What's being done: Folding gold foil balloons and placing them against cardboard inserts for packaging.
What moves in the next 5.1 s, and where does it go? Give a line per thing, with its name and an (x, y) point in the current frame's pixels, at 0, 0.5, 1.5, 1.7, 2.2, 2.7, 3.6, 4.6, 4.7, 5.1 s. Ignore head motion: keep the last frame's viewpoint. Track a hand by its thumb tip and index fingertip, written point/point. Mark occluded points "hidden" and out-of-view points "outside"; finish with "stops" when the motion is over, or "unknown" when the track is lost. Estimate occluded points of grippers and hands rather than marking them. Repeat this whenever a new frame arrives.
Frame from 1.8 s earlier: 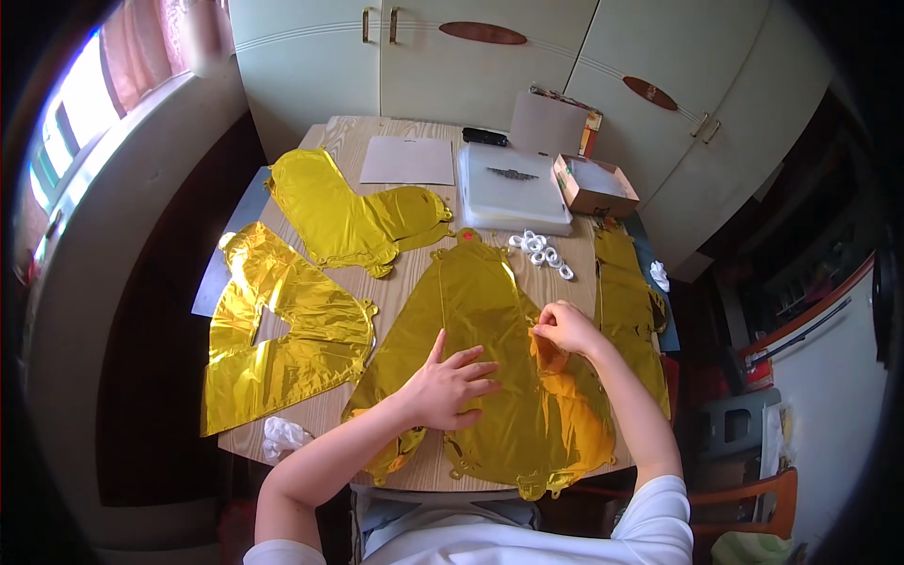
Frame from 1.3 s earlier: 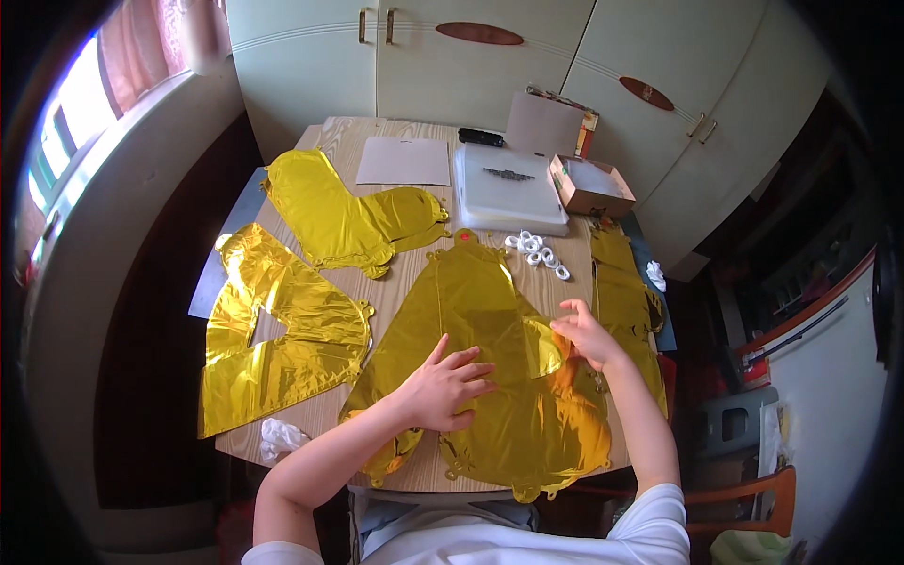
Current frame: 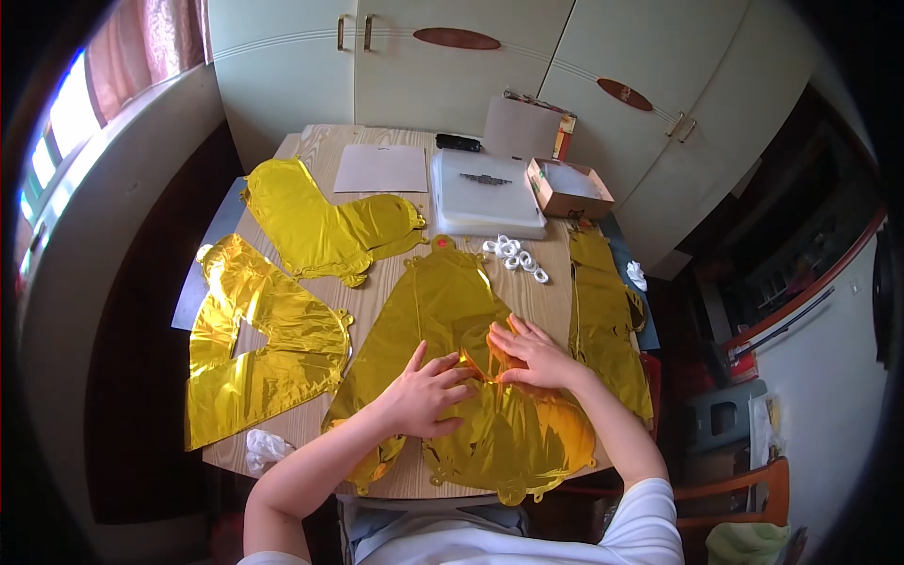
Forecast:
left hand: (459, 422)/(474, 390) (466, 416)/(472, 382) (483, 402)/(481, 368) (483, 403)/(480, 369) (482, 405)/(481, 371) (483, 405)/(481, 372) (467, 406)/(473, 366) (464, 412)/(465, 367) stops
right hand: (500, 382)/(490, 334) (498, 386)/(487, 322) (495, 368)/(495, 311) (492, 361)/(495, 309) (488, 326)/(498, 287) (492, 349)/(496, 331) (504, 404)/(497, 337) (570, 443)/(599, 423) (570, 449)/(596, 433) (542, 462)/(550, 462)

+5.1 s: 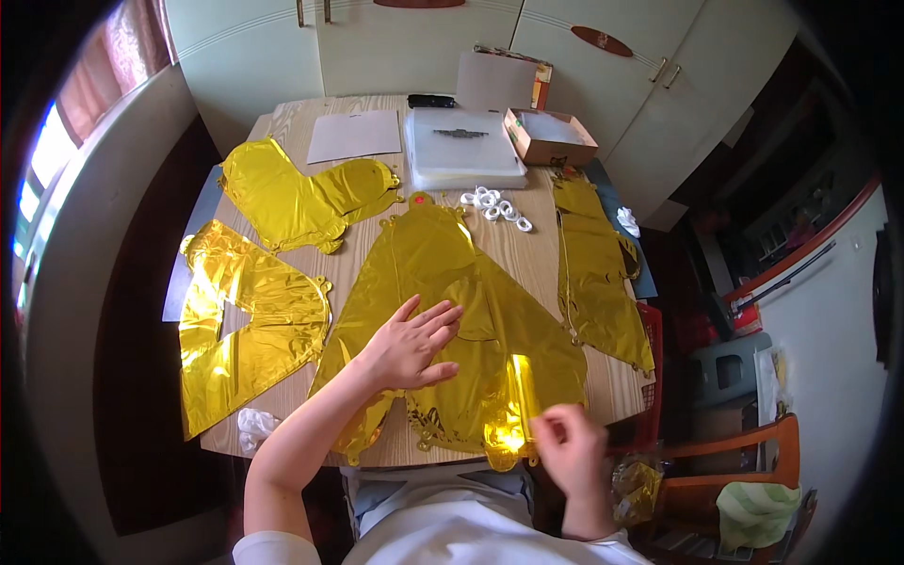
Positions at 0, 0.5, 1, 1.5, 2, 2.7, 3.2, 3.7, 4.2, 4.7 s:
right hand: (535, 420)/(545, 420) (418, 444)/(425, 441) (498, 411)/(494, 382) (489, 432)/(495, 374) (498, 446)/(495, 361) (512, 452)/(509, 420) (490, 432)/(491, 397) (492, 431)/(488, 403) (488, 440)/(486, 404) (544, 417)/(570, 399)

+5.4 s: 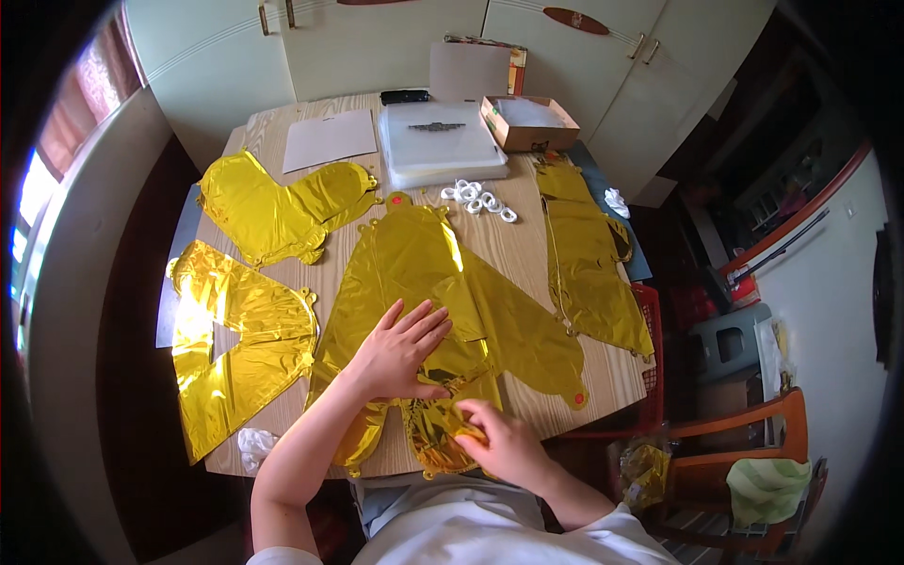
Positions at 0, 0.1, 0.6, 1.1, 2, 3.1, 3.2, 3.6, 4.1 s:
right hand: (458, 438)/(461, 403) (449, 441)/(451, 408) (513, 416)/(509, 393) (498, 433)/(495, 392) (500, 442)/(490, 358) stops

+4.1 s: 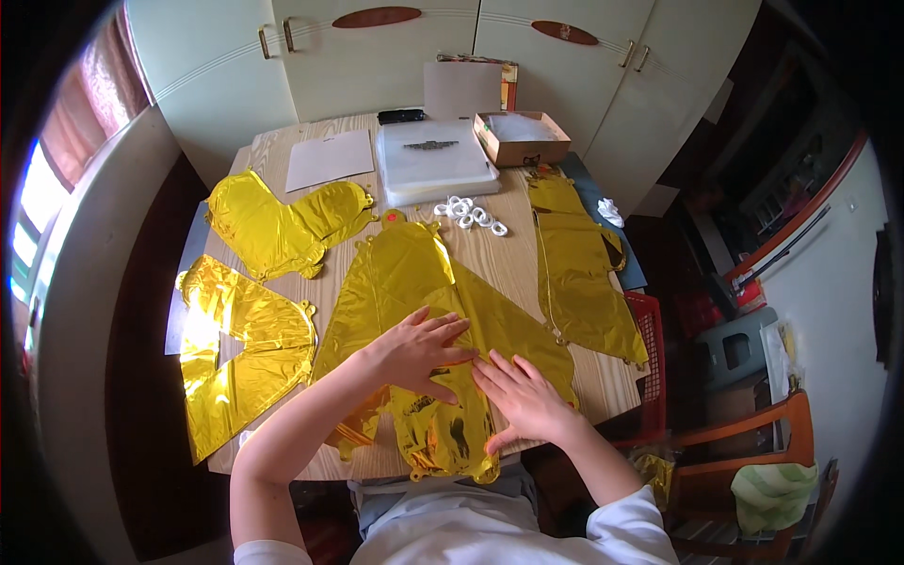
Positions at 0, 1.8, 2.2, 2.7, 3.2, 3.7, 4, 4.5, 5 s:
stack of gold foil letter balloons: (431, 347) (423, 345) (416, 346) (416, 345) (406, 347) stops
right hand: (486, 451)/(478, 370) (479, 408)/(483, 362) (479, 408)/(483, 360) (548, 374)/(572, 361) (491, 396)/(500, 393) (409, 429)/(409, 424) (426, 422)/(424, 404) (495, 393)/(477, 377) (495, 394)/(479, 381)

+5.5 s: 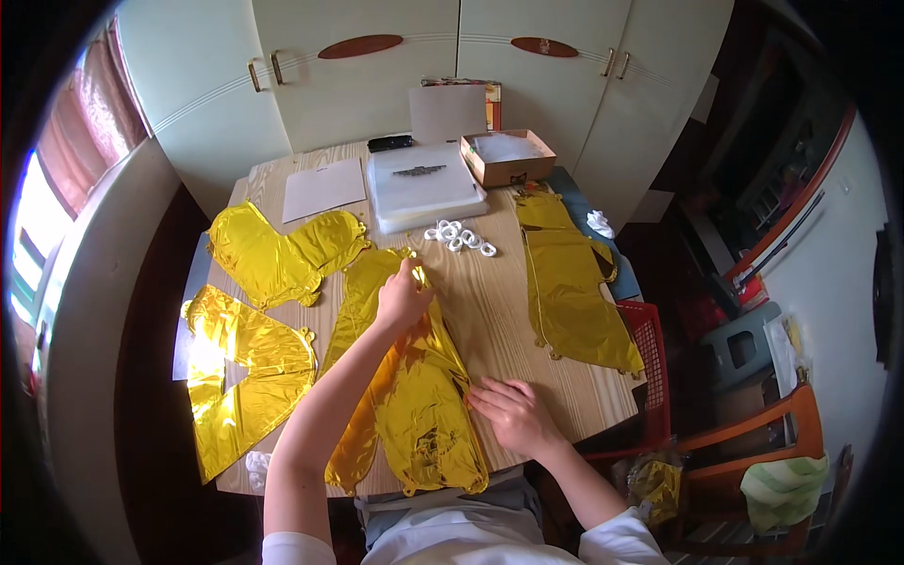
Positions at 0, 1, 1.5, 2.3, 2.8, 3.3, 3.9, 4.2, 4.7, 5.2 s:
left hand: (432, 293)/(417, 263) (474, 415)/(477, 380) (468, 392)/(464, 351) (450, 335)/(429, 277) (453, 352)/(428, 273) unknown
right hand: (490, 411)/(475, 399) (489, 412)/(478, 404) (491, 412)/(476, 402) (490, 411)/(475, 401) (479, 371)/(460, 364) (501, 399)/(477, 397) (504, 405)/(482, 402) (504, 406)/(484, 403) (503, 398)/(482, 400) (450, 351)/(452, 316)

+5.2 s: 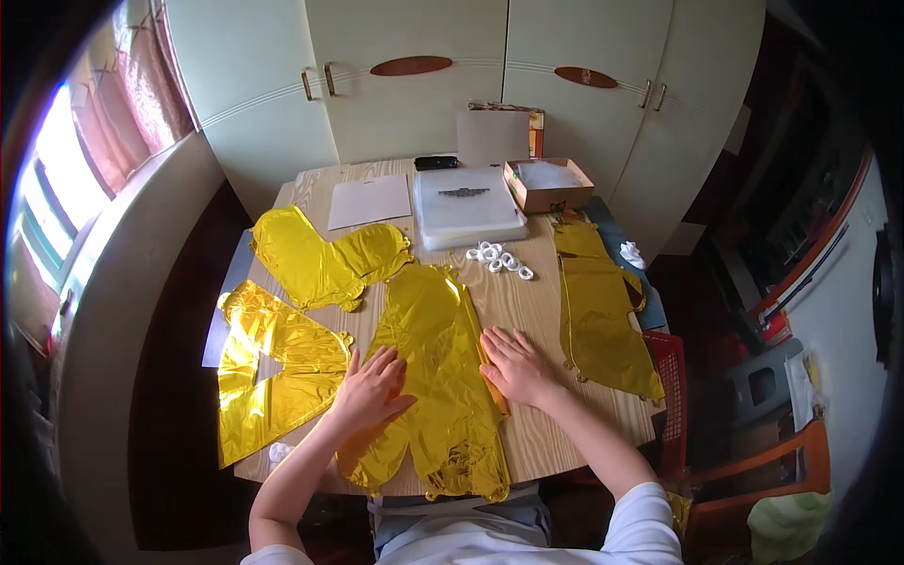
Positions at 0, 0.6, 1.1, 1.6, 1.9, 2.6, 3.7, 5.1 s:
stack of gold foil letter balloons: (435, 374) (442, 378) (447, 380) (448, 381) (450, 380) (441, 381) (450, 378) (460, 377)
left hand: (413, 402)/(398, 358) (432, 408)/(414, 360) (437, 404)/(426, 348) (414, 403)/(411, 365) (428, 414)/(423, 366) (362, 454)/(332, 435) (447, 405)/(444, 391) (432, 379)/(433, 335)
right hand: (481, 366)/(485, 334) (479, 368)/(485, 333) (479, 371)/(488, 333) (484, 367)/(490, 336) (481, 370)/(491, 336) (482, 377)/(489, 340) (466, 417)/(469, 370) (500, 449)/(490, 446)

